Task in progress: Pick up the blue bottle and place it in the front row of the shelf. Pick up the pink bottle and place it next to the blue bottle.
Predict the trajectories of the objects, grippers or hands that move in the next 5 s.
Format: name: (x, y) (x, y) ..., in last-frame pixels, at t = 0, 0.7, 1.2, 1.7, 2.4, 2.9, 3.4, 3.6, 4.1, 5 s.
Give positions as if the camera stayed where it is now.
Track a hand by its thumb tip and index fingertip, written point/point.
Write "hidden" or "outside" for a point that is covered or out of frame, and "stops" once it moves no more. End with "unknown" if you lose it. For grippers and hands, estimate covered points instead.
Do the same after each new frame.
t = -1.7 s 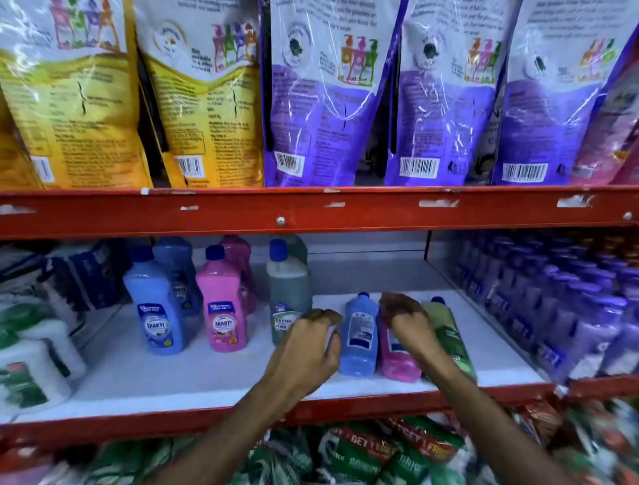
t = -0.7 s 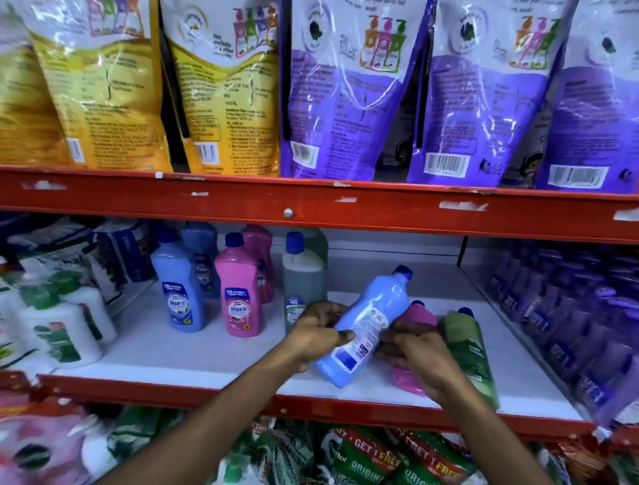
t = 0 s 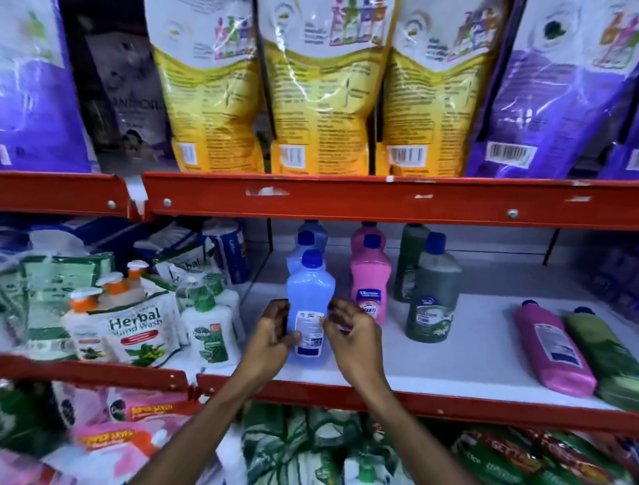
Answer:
blue Shakti bottle: (310, 306) (302, 306) (299, 309) (304, 315) (299, 319) stops
pink Shakti bottle: (553, 347) (553, 347) (553, 347) (553, 347) (553, 347) (553, 347) (557, 347) (556, 347) (454, 315) (376, 316)
left hand: (297, 331)/(298, 305) (273, 337)/(285, 337) (297, 347)/(286, 319) (298, 358)/(291, 330) (286, 345)/(271, 321) (455, 360)/(458, 346) (563, 342)/(537, 350) (558, 344)/(541, 345) (438, 339)/(439, 313) (351, 339)/(357, 335)
right hand: (322, 321)/(321, 299) (303, 355)/(305, 315) (309, 350)/(310, 320) (314, 356)/(312, 333) (334, 356)/(332, 332) (552, 347)/(544, 329) (585, 353)/(571, 356) (587, 352)/(571, 352) (468, 343)/(470, 319) (378, 366)/(382, 315)

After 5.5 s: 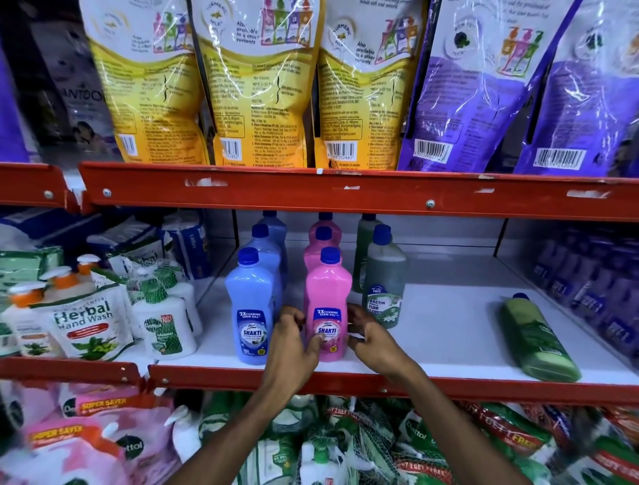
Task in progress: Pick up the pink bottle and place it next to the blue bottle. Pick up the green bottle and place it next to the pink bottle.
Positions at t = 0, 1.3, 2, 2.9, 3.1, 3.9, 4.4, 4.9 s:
green floor cleaner bottle: (537, 338) (537, 338) (532, 337) (405, 301) (399, 302) (392, 303) (391, 302) (393, 308)
left hand: (322, 336)/(304, 323) (319, 352)/(304, 323) (505, 334)/(492, 328) (396, 336)/(389, 304) (388, 334)/(377, 303) (387, 335)/(380, 321) (392, 345)/(378, 318) (390, 350)/(377, 326)
right hand: (342, 342)/(336, 308) (343, 350)/(341, 326) (567, 340)/(565, 330) (423, 336)/(431, 305) (412, 336)/(421, 306) (412, 341)/(400, 307) (413, 344)/(405, 322) (411, 354)/(407, 329)

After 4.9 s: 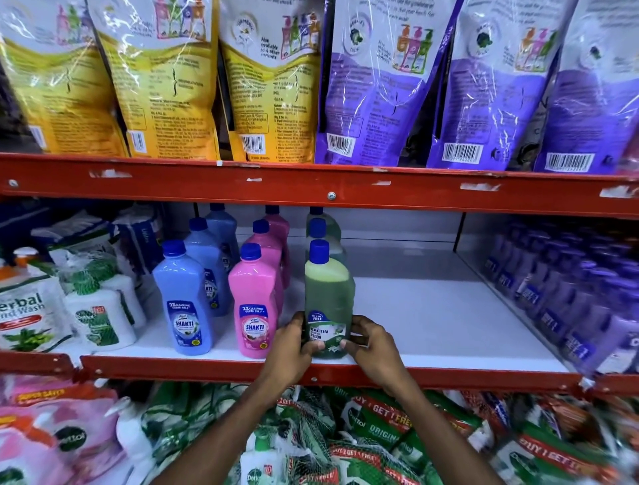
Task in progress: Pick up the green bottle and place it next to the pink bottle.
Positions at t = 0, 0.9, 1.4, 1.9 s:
left hand: (323, 340)/(314, 317) (312, 357)/(299, 325) (246, 344)/(234, 319) (250, 340)/(244, 329)
right hand: (341, 343)/(341, 320) (359, 342)/(366, 320) (271, 344)/(280, 316) (265, 346)/(269, 327)

